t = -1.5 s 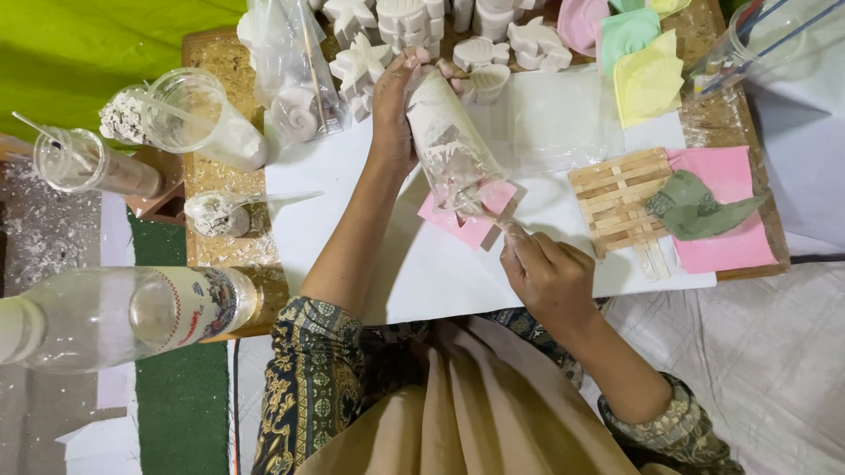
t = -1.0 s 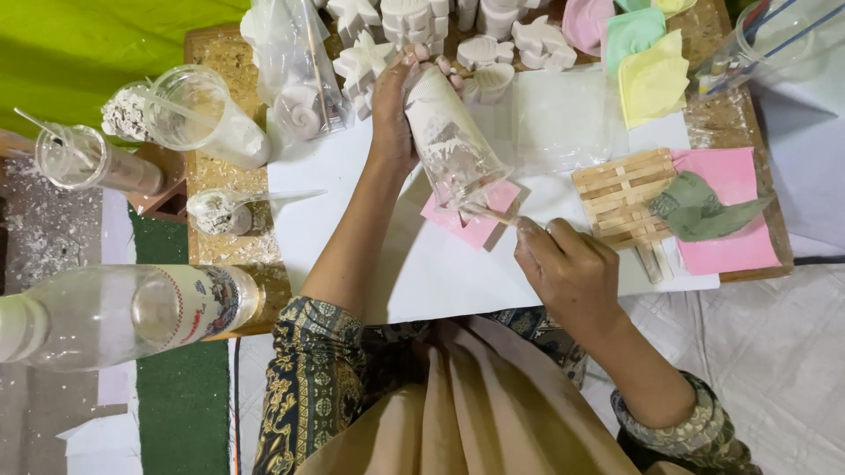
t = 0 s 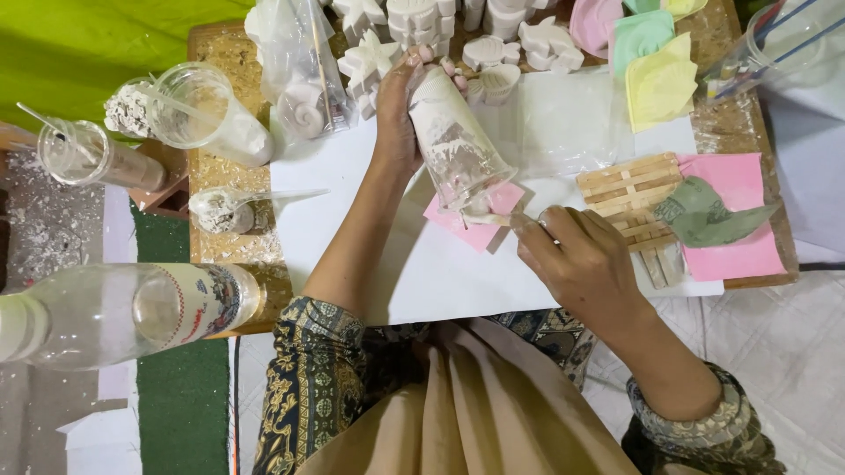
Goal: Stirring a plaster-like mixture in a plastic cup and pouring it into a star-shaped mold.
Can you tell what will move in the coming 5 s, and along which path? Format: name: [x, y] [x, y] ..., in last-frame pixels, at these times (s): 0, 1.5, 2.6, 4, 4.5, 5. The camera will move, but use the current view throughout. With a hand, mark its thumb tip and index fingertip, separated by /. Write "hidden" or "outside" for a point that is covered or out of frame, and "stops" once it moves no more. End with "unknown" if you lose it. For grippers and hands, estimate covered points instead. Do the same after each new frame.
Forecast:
clear plastic cup coated with plaster: [454, 137] [450, 132] [455, 135] [451, 129] [468, 127] [460, 130]
wooden stirring stick: [506, 222] [498, 207] [508, 212] [493, 137] [482, 141] [481, 146]
left hand: [417, 57]/[432, 58] [400, 53]/[415, 55] [410, 57]/[420, 58] [394, 41]/[425, 60] [421, 64]/[434, 72] [418, 63]/[429, 66]
right hand: [536, 219]/[525, 227] [511, 219]/[513, 215] [540, 214]/[535, 216] [527, 156]/[512, 137] [505, 155]/[503, 158] [520, 160]/[508, 152]

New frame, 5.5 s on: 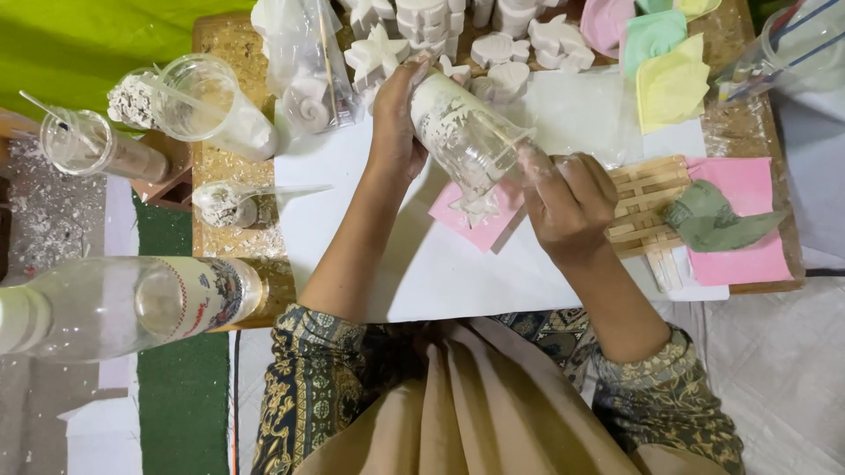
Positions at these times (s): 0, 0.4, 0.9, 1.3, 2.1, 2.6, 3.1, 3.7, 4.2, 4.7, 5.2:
clear plastic cup coated with plaster: [463, 133] [469, 130] [472, 119] [473, 114] [475, 126] [476, 138] [486, 147] [485, 149] [475, 142] [468, 136] [466, 132]
wooden stirring stick: [496, 136] [499, 151] [498, 123] [500, 126] [515, 175] [498, 185] [512, 197] [526, 222] [527, 212] [523, 202] [517, 196]
left hand: [419, 61]/[430, 71] [425, 74]/[440, 72] [397, 53]/[465, 62] [410, 51]/[457, 55] [437, 64]/[474, 62] [446, 70]/[473, 69] [465, 83]/[502, 89] [464, 87]/[495, 80] [438, 83]/[477, 63] [429, 70]/[477, 61] [417, 66]/[471, 65]
right hand: [536, 149]/[524, 146] [545, 152]/[537, 188] [544, 146]/[549, 190] [534, 133]/[538, 167] [523, 189]/[536, 193] [519, 194]/[520, 210] [526, 210]/[533, 218] [552, 231]/[548, 229] [551, 217]/[551, 215] [543, 199]/[547, 203] [540, 198]/[537, 198]

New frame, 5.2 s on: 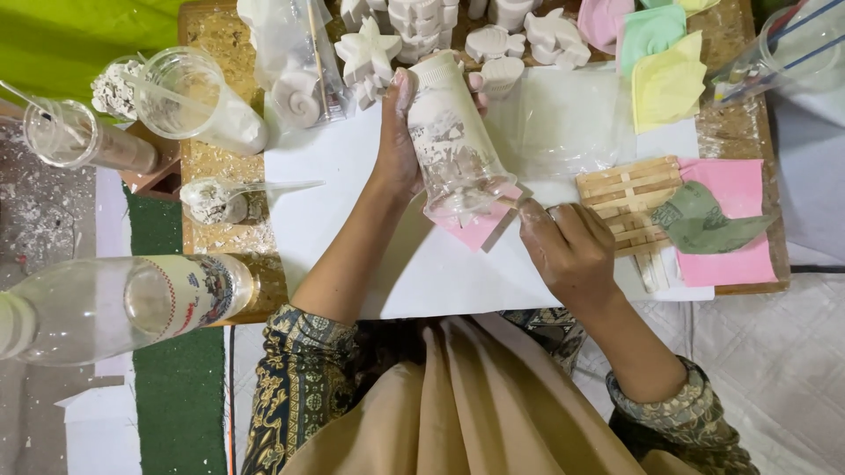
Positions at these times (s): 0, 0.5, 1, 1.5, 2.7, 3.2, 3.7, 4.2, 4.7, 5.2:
clear plastic cup coated with plaster: [456, 137] [452, 135] [450, 134] [447, 133] [441, 128] stops
wooden stirring stick: [507, 201] [503, 202] [503, 207] [504, 191] [493, 188] [495, 215] [492, 217] [497, 208] [490, 218] [490, 219]
left hand: [406, 70]/[462, 68] [398, 69]/[459, 69] [397, 65]/[451, 57] [393, 64]/[444, 52] [386, 62]/[441, 60] [384, 61]/[447, 60] [383, 60]/[442, 59] stops
right hand: [530, 203]/[526, 204] [525, 206]/[525, 206] [530, 211]/[526, 211] [541, 193]/[529, 192] [509, 188]/[509, 188] [533, 217]/[520, 218] [521, 227]/[512, 228] [525, 215]/[515, 213] [522, 231]/[511, 226] [521, 229]/[511, 226]

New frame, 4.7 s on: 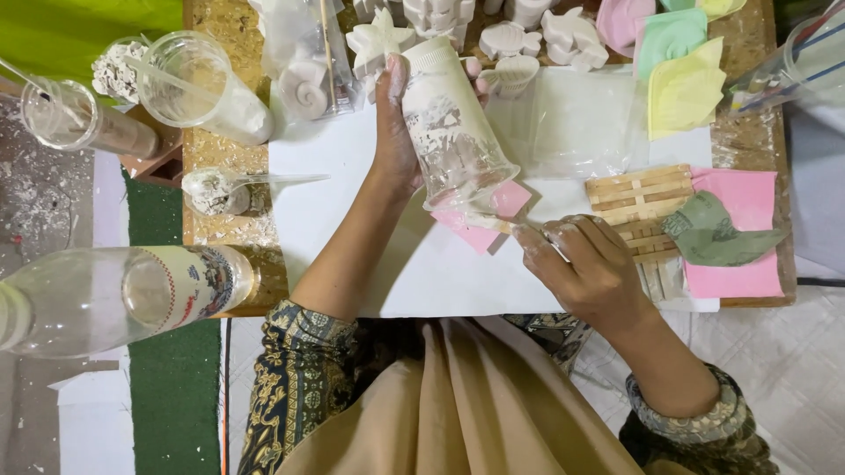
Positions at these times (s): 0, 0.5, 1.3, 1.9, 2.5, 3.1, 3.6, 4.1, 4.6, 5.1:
wooden stirring stick: [502, 223] [501, 225] [519, 214] [519, 216] [505, 203] [501, 189] [500, 189] [501, 193] [495, 208] [493, 209]
left hand: [396, 54]/[459, 58] [396, 54]/[456, 55] [396, 53]/[453, 54] [386, 49]/[450, 53] [383, 50]/[439, 41] stops
right hand: [534, 239]/[523, 233] [533, 237]/[523, 233] [556, 225]/[552, 218] [562, 227]/[557, 223] [536, 207]/[525, 204] [531, 190]/[513, 182] [530, 193]/[521, 189] [534, 198]/[523, 194] [521, 215]/[517, 213] [522, 220]/[514, 212]

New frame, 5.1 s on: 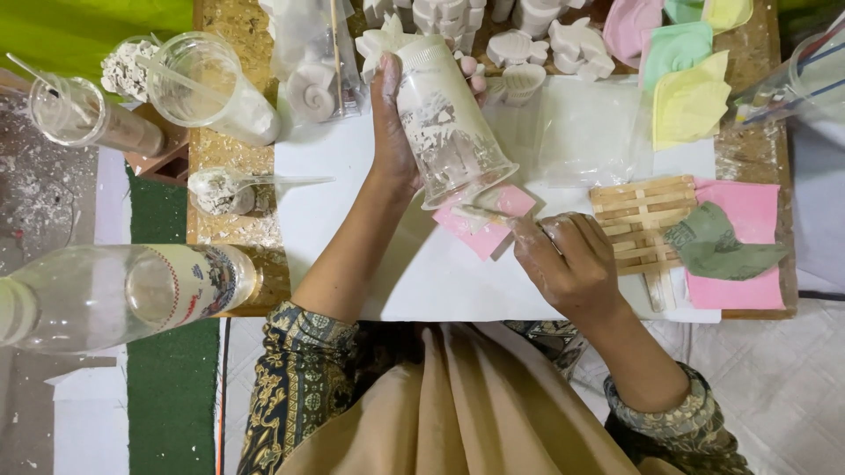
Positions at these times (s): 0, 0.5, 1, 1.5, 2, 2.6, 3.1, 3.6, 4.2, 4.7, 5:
clear plastic cup coated with plaster: [449, 123] [447, 117] [447, 114] [442, 115] [442, 105] [455, 112] [466, 120] [459, 114] [477, 117] stops
wooden stirring stick: [498, 216] [519, 215] [516, 220] [526, 212] [555, 213] [492, 146] [476, 146] [470, 133] [491, 138] [500, 165] [483, 149]
left hand: [390, 54]/[448, 49] [386, 49]/[446, 49] [382, 46]/[445, 48] [374, 50]/[438, 45] [367, 44]/[443, 36] [393, 47]/[473, 60] [416, 52]/[482, 79] [404, 47]/[488, 63] [419, 57]/[471, 52] [411, 55]/[468, 50] [417, 54]/[474, 60]
right hand: [527, 228]/[519, 220] [551, 217]/[548, 219] [544, 226]/[543, 222] [560, 221]/[558, 219] [614, 225]/[611, 218] [509, 170]/[514, 156] [504, 144]/[496, 182] [497, 136]/[497, 171] [526, 172]/[508, 141] [520, 173]/[526, 197] [539, 174]/[522, 215]

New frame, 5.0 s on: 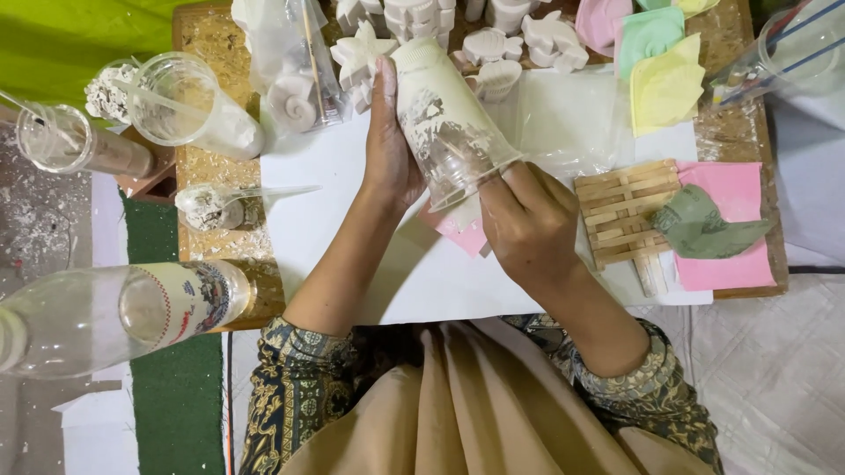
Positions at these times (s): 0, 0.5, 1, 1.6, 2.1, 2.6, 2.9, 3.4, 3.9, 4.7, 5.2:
clear plastic cup coated with plaster: [450, 121] [454, 121] [453, 128] [450, 125] [456, 132] [445, 129] [423, 120] [399, 109] [393, 104] [388, 102] [385, 103]
wooden stirring stick: [457, 148] [469, 154] [501, 172] [501, 185] [506, 191] [506, 210] [504, 209] [504, 207] [506, 202] [501, 199] [510, 198]
left hand: [384, 59]/[442, 61] [388, 63]/[442, 53] [387, 68]/[432, 57] [388, 64]/[424, 55] [404, 74]/[442, 69] [385, 72]/[418, 59] [354, 63]/[391, 50] [321, 53]/[398, 38] [310, 55]/[395, 38] [307, 52]/[390, 35] [301, 51]/[381, 32]
right hand: [513, 168]/[500, 209] [516, 191]/[475, 153] [522, 179]/[528, 215] [540, 196]/[527, 188] [541, 201]/[535, 195] [545, 217]/[538, 211] [538, 215]/[533, 209] [545, 209]/[531, 209] [546, 203]/[538, 194] [540, 195]/[531, 202] [560, 202]/[546, 203]

